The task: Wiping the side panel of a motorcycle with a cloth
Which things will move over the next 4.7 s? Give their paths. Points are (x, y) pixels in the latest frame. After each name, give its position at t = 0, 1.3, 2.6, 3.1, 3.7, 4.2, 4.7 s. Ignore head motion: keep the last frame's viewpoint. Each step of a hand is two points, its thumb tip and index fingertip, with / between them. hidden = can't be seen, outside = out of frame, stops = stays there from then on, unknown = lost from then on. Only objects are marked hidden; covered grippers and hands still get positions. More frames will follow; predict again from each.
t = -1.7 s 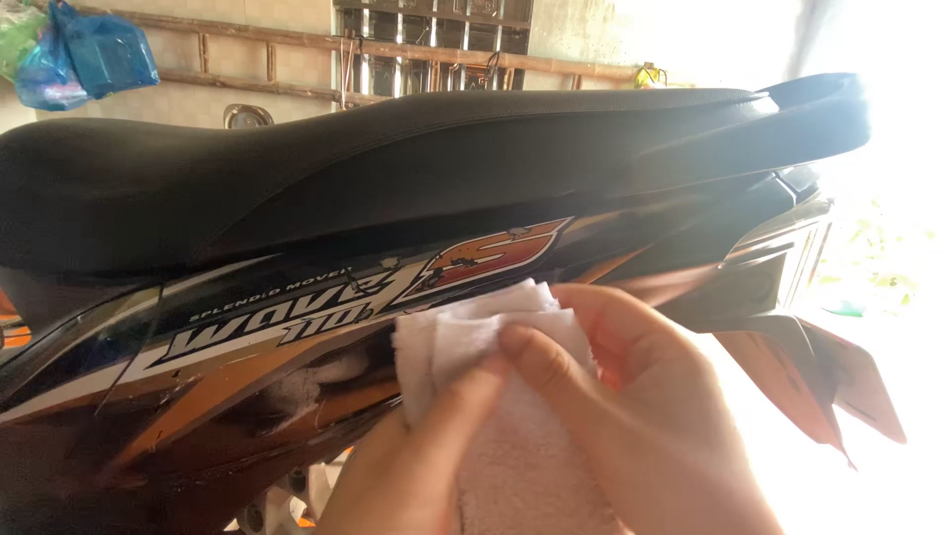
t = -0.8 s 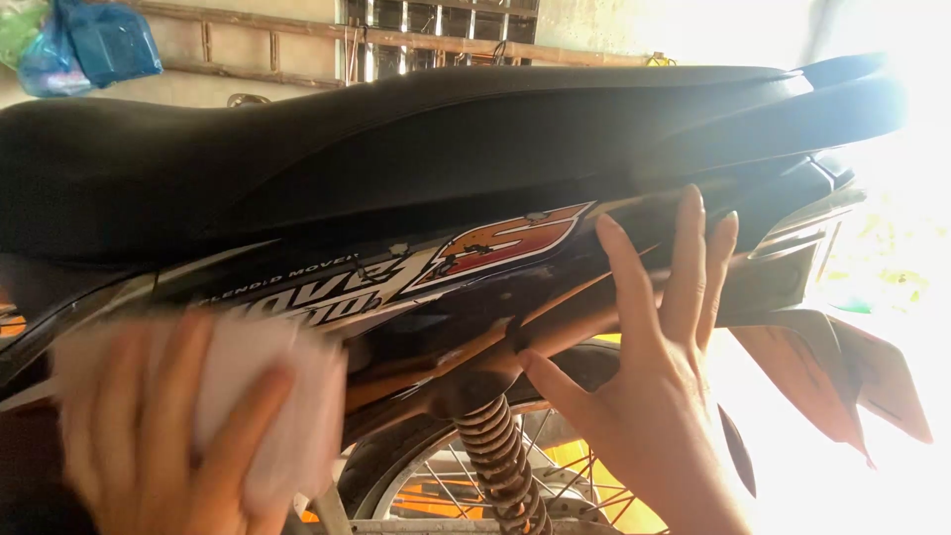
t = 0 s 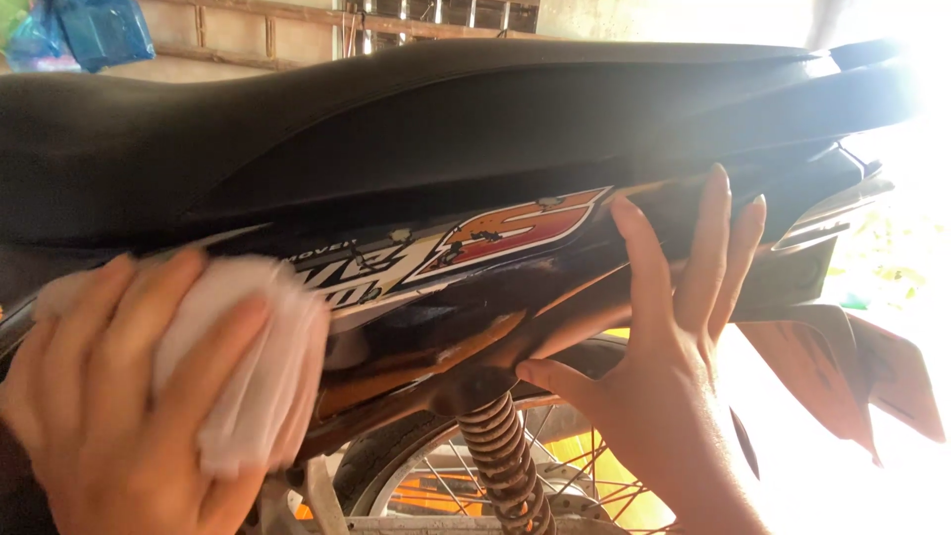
folded white cloth: (208, 357) (134, 467) (153, 403) (220, 353) (140, 453) (193, 367) (150, 395)
left hand: (255, 451)/(260, 301) (163, 451)/(170, 436) (227, 476)/(178, 363) (260, 388)/(266, 317) (200, 407)/(167, 422) (256, 397)/(248, 304) (193, 432)/(188, 353)
right hand: (530, 369)/(589, 218) (531, 367)/(608, 216) (533, 362)/(601, 215) (538, 362)/(601, 217) (541, 359)/(610, 211) (549, 359)/(611, 213) (554, 357)/(613, 209)

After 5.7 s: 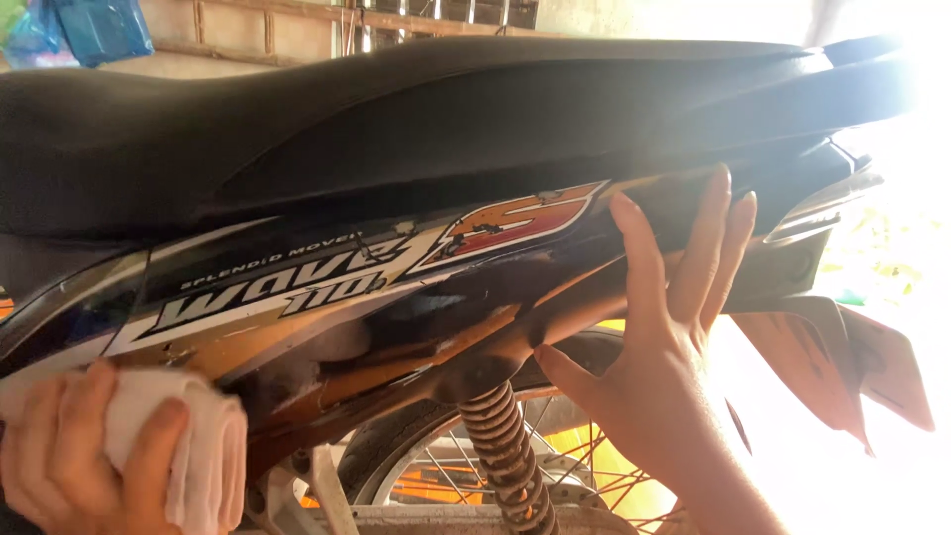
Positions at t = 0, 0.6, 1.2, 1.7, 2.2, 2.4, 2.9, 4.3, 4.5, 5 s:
folded white cloth: (137, 443) (204, 367) (207, 339) (204, 351) (190, 389) (171, 432) (213, 353) (145, 423) (163, 392) (137, 443)
left hand: (188, 387)/(174, 405) (285, 371)/(250, 325) (269, 354)/(255, 284) (288, 357)/(248, 291) (247, 422)/(237, 347) (265, 393)/(205, 390) (295, 369)/(262, 293) (238, 388)/(176, 381) (223, 490)/(209, 347) (171, 404)/(167, 406)

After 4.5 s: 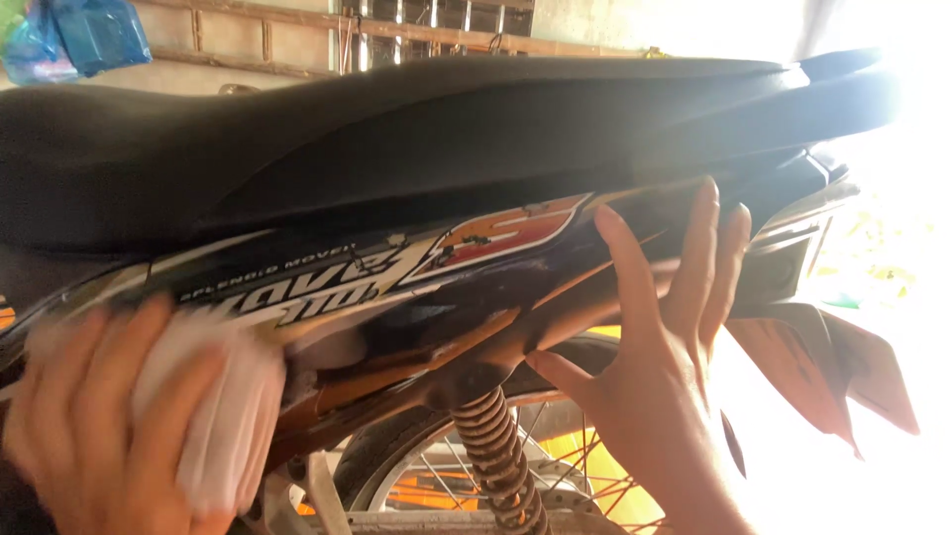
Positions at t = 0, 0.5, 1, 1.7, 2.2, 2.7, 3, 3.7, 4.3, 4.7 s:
folded white cloth: (171, 401) (144, 450) (179, 387) (160, 422) (207, 360) (201, 412) (238, 351) (211, 368) (162, 447) (171, 443)
left hand: (228, 495)/(214, 357) (177, 413)/(173, 415) (269, 341)/(209, 325) (182, 392)/(186, 380) (282, 357)/(250, 298) (272, 416)/(251, 368) (280, 390)/(291, 288) (268, 410)/(251, 305) (203, 430)/(207, 413) (211, 423)/(215, 404)

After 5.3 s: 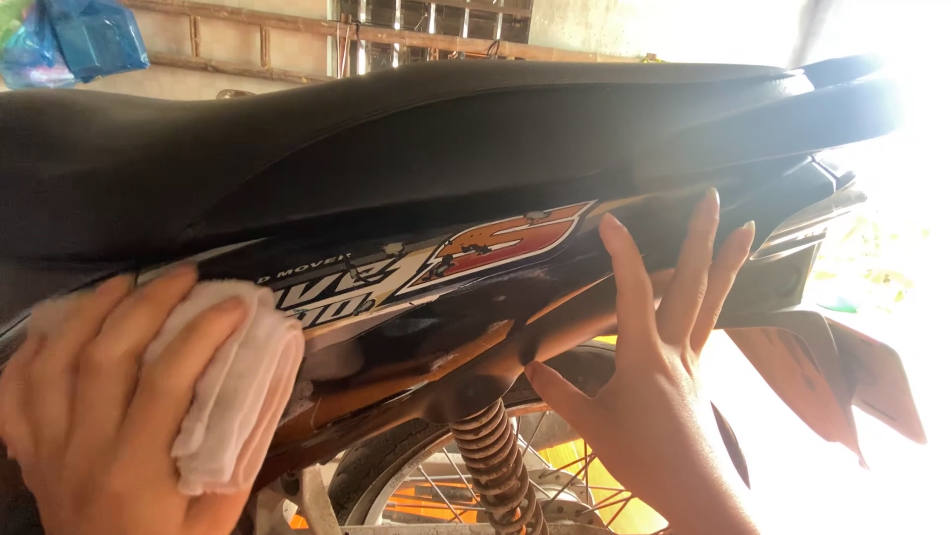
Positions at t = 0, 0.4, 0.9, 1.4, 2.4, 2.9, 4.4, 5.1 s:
folded white cloth: (190, 377) (190, 378) (158, 441) (159, 429) (146, 444) (162, 438) outside outside
left hand: (265, 393)/(233, 311) (286, 363)/(234, 316) (249, 433)/(196, 394) (248, 399)/(193, 371) (186, 424)/(186, 405) (262, 407)/(202, 389) (13, 394)/(33, 393) (23, 405)/(9, 375)

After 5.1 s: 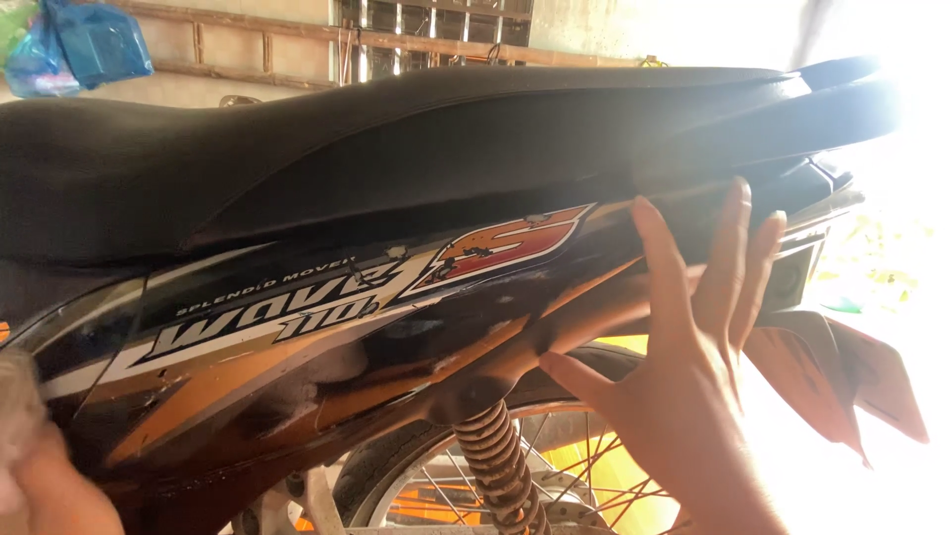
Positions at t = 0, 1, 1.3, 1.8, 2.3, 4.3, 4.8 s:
folded white cloth: (18, 416) (120, 393) (119, 376) (114, 398) (49, 418) (97, 387) (74, 421)
left hand: (48, 399)/(35, 369) (155, 380)/(129, 304) (178, 384)/(150, 304) (158, 425)/(105, 333) (97, 422)/(68, 353) (137, 405)/(124, 329) (126, 374)/(121, 338)

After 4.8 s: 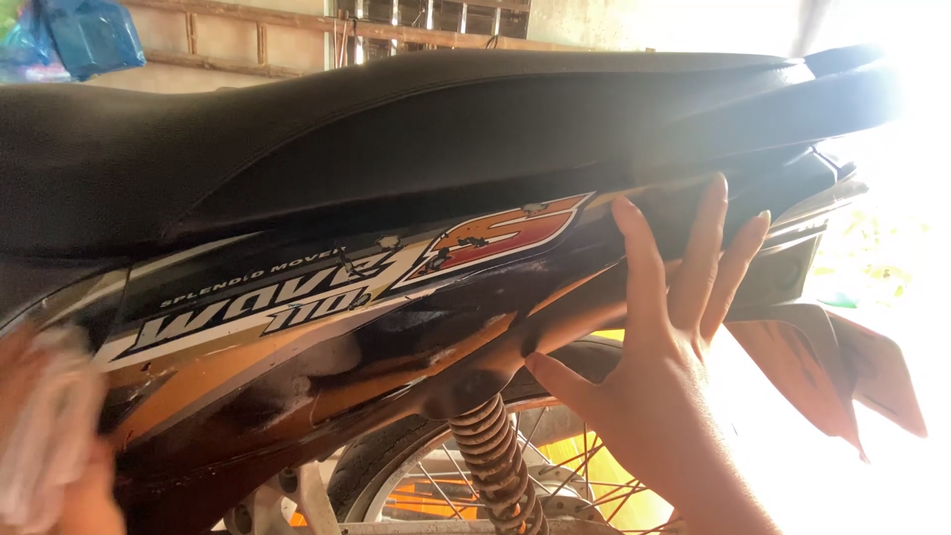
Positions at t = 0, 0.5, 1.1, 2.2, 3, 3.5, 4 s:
folded white cloth: (48, 424) (67, 407) (99, 380) (114, 379) (87, 411) (23, 392) (132, 393)

